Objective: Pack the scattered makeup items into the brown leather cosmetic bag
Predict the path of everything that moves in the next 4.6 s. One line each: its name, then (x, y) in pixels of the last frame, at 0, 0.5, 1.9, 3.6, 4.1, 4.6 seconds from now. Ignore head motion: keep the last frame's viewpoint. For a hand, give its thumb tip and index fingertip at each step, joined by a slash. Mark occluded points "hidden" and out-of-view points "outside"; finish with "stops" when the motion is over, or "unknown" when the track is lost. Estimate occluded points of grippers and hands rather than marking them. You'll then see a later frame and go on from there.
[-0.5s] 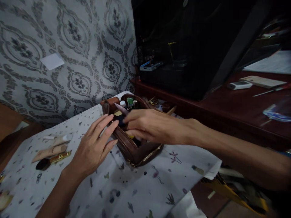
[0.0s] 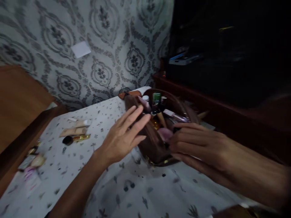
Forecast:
round black compact: (68, 140) (68, 140) (73, 154) hidden hidden (117, 153)
left hand: (143, 135)/(150, 118) (96, 132)/(91, 122) (63, 139)/(70, 146) (104, 160)/(109, 137) (110, 158)/(108, 137) (97, 162)/(108, 141)
right hand: (174, 153)/(171, 157) (161, 153)/(153, 144) (103, 164)/(105, 172) unknown

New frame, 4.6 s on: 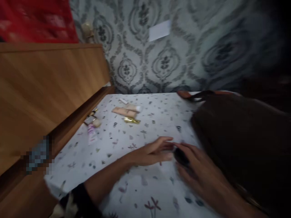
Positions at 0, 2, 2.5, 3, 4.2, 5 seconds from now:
left hand: (176, 158)/(178, 139) outside outside (290, 171)/outside outside outside

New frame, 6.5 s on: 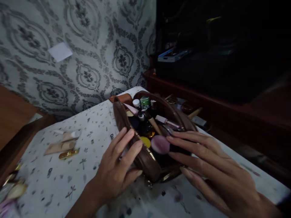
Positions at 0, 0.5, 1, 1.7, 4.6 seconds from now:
left hand: (139, 168)/(141, 140) (111, 160)/(109, 138) (77, 158)/(66, 146) (23, 176)/(3, 188) unknown

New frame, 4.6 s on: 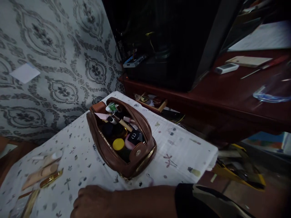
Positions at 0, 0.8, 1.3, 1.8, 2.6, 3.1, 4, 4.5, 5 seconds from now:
square gold compact with black oval lid: hidden hidden hidden hidden (54, 205) (66, 197) stops
cream tube with white cap: (52, 157) (52, 157) (52, 157) (52, 157) (52, 157) (52, 157) (56, 156) (57, 155) (69, 155)
right hand: outside outside outside outside outside (73, 217)/outside outside outside outside/(82, 217)

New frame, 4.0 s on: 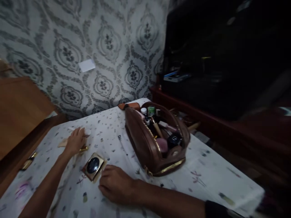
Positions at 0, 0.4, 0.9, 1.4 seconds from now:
cream tube with white cap: (86, 132) (87, 132) (96, 135) (104, 135)
left hand: (83, 136)/(85, 130) (88, 133)/(90, 131) (99, 137)/(97, 133) (107, 138)/(105, 134)

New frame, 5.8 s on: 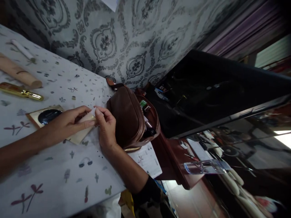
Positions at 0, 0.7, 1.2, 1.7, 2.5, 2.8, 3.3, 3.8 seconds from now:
cream tube with white cap: (84, 127) (87, 123) (88, 123) (89, 121) (89, 119) (83, 113) (84, 113) (90, 116)
left hand: (94, 119)/(96, 114) (96, 127)/(93, 119) (95, 125)/(93, 121) (95, 125)/(94, 119) (94, 124)/(92, 117) (90, 117)/(86, 111) (90, 119)/(87, 112) (90, 124)/(90, 117)
right hand: (95, 111)/(94, 109) (107, 107)/(101, 108) (106, 106)/(105, 106) (107, 106)/(105, 103) (110, 106)/(104, 101) (115, 105)/(107, 103) (115, 105)/(107, 101) (102, 105)/(98, 108)

